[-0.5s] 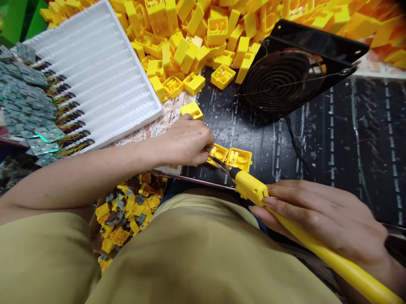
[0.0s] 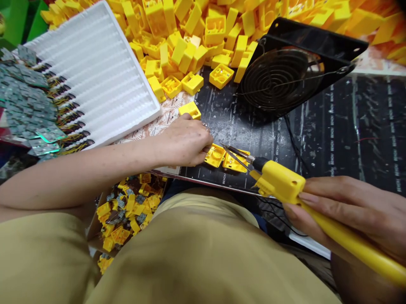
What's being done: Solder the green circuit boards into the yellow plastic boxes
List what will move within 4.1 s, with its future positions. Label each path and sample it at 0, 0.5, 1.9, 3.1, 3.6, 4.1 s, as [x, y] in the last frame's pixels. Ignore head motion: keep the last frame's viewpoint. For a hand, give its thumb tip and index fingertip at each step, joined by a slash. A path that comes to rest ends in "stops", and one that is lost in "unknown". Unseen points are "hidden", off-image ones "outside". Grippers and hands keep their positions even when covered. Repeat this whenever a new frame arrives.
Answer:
yellow soldering gun: [282, 183] [270, 177] [258, 180] [269, 177] [294, 161] [316, 147]
left hand: [202, 151]/[196, 153] [203, 143]/[202, 144] [203, 146]/[200, 147] [203, 146]/[201, 148] [203, 147]/[202, 149] [212, 169]/[223, 143]
right hand: [281, 199]/[291, 205] [272, 191]/[282, 176] [261, 194]/[266, 198] [282, 196]/[282, 179] unknown

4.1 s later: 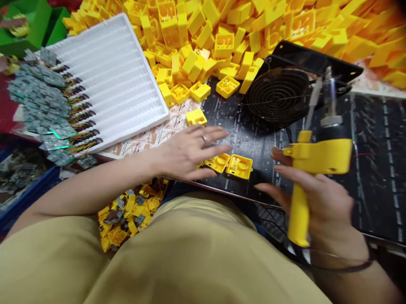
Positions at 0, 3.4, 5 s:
left hand: [216, 173]/[227, 149] [85, 45]/[91, 55] [209, 149]/[207, 150]

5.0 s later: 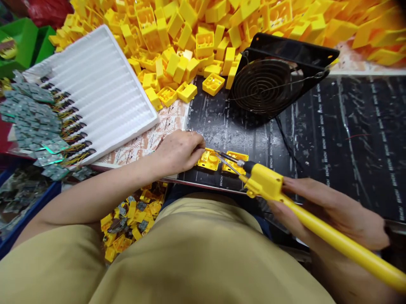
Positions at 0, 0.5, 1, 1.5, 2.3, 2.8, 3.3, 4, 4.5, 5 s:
yellow soldering gun: hidden [245, 186] [259, 182] [261, 191] [257, 189] [267, 166] [276, 148] [267, 155] stops
yellow plastic box: [235, 162] [235, 162] [235, 162] [235, 162] [235, 162] [235, 162] [232, 166] [225, 166] [228, 163] [229, 167]
yellow plastic box: [209, 160] [209, 160] [209, 160] [209, 160] [209, 160] [209, 160] [215, 152] [126, 196] hidden hidden
yellow plastic box: [167, 96] [167, 96] [167, 96] [167, 96] [167, 96] [167, 96] [167, 96] [167, 96] [186, 100] [187, 160]
left hand: [200, 148]/[199, 149] [202, 148]/[198, 149] [201, 149]/[199, 150] [201, 155]/[197, 160] [201, 157]/[195, 160] [200, 156]/[194, 160] [205, 160]/[217, 141] [140, 190]/[158, 161] [184, 121]/[185, 118] [192, 170]/[201, 153]

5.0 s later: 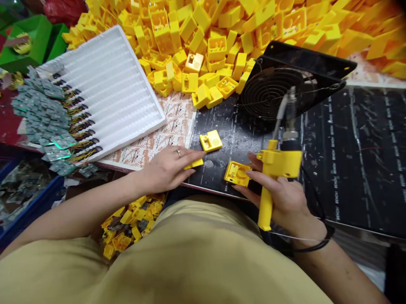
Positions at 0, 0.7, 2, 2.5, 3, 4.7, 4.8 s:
yellow soldering gun: [278, 164] [286, 162] [236, 140] [244, 150] [251, 159] [283, 176] [276, 179]
yellow plastic box: [238, 174] [248, 177] [226, 167] [232, 174] [237, 180] [248, 174] [248, 174]
yellow plastic box: [193, 163] [222, 173] [217, 164] [227, 172] stops
yellow plastic box: [211, 141] [211, 141] [184, 138] [207, 165] stops
left hand: [198, 173]/[208, 157] [207, 170]/[221, 170] [192, 146]/[187, 128] [177, 174]/[180, 149] [84, 157]/[89, 161] [190, 160]/[192, 162] [191, 159]/[192, 161]
right hand: [238, 184]/[246, 169] [247, 186]/[251, 171] [223, 178]/[219, 159] unknown

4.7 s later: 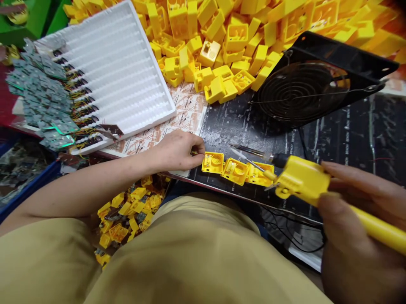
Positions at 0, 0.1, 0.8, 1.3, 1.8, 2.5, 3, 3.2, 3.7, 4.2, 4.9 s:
yellow soldering gun: [304, 180] [295, 182] [255, 192] [281, 192] [319, 173] [256, 147] [283, 204] [266, 200] [256, 199] [266, 200] [281, 196]
left hand: [197, 156]/[199, 157] [198, 155]/[199, 156] [200, 154]/[198, 157] [200, 153]/[196, 156] [202, 154]/[195, 157] [201, 159]/[198, 161] [200, 159]/[198, 161] [200, 158]/[201, 160] [202, 157]/[209, 158] [203, 156]/[205, 159] [205, 160]/[201, 163]

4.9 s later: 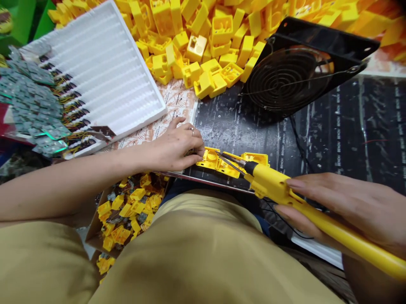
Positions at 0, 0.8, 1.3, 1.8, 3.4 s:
yellow soldering gun: [271, 184] [270, 185] [269, 185] [327, 148] [250, 145]
left hand: [198, 156]/[195, 159] [199, 154]/[191, 160] [195, 153]/[189, 159] [199, 155]/[210, 143] [176, 148]/[188, 152]

